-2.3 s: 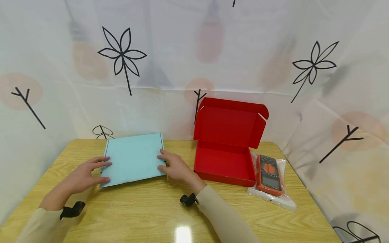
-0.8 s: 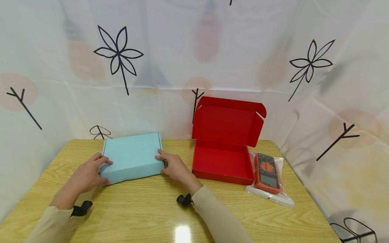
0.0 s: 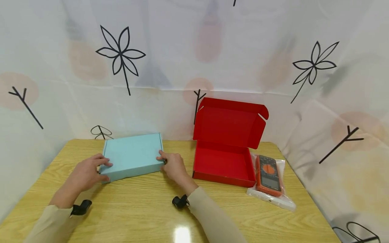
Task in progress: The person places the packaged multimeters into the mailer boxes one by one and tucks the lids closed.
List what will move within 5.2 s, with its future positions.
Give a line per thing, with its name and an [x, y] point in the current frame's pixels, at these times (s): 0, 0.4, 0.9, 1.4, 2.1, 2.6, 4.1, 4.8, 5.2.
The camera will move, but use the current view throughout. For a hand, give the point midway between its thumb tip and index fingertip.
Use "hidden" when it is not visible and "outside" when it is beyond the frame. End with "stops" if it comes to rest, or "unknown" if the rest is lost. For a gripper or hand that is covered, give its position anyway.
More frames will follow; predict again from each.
left hand: [115, 175] [115, 175] [114, 175] [114, 174] [115, 173] [123, 170] [198, 159] [206, 158] [206, 159]
right hand: [164, 162] [165, 162] [164, 162] [164, 162] [163, 162] [165, 161] [254, 160] [274, 169] [271, 168]

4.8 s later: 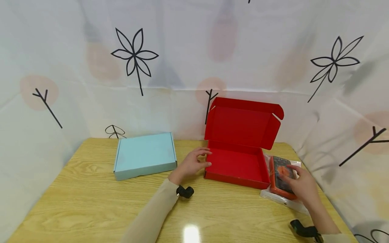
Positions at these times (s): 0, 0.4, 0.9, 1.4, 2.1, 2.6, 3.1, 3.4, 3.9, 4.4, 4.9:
orange multimeter in clear bag: [283, 177] [283, 177] [283, 177] [282, 176] [286, 176] [289, 176] [292, 176] [294, 174] [295, 168] [295, 163] [289, 156]
right hand: [289, 171] [286, 170] [284, 172] [282, 170] [287, 166] [290, 166] [294, 166] [298, 164] [300, 161] [300, 156] [293, 151]

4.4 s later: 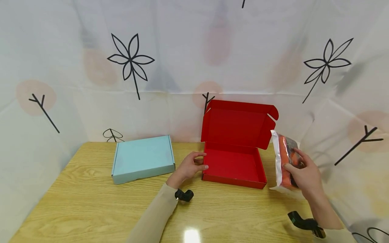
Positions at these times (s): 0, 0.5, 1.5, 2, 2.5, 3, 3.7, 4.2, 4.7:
orange multimeter in clear bag: [290, 163] [284, 157] [257, 143] [245, 146] [237, 154] [232, 163] stops
right hand: [295, 156] [289, 151] [261, 147] [247, 149] [239, 158] [233, 168] stops

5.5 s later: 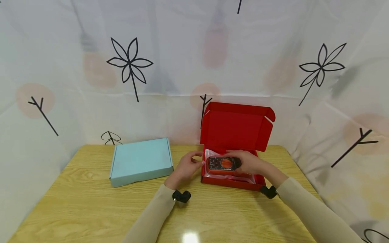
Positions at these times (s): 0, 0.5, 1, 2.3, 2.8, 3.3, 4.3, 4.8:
red mailer box: [233, 153] [233, 153] [233, 153] [234, 154] [234, 155] [234, 159] [234, 164] [233, 165]
left hand: [210, 158] [204, 148] [205, 141] [211, 144] [210, 147] [209, 152] [205, 155] [210, 154]
right hand: [234, 166] [251, 149] [278, 141] [270, 145] [270, 149] [271, 156] [273, 162] [277, 165]

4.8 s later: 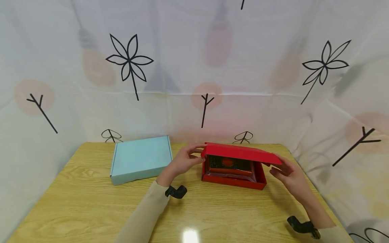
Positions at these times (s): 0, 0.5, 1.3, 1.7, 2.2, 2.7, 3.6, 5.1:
left hand: [212, 153] [210, 152] [211, 163] [209, 170] [208, 179] stops
right hand: [278, 163] [282, 163] [279, 171] [276, 180] [273, 188] [274, 189] [271, 192] [266, 184]

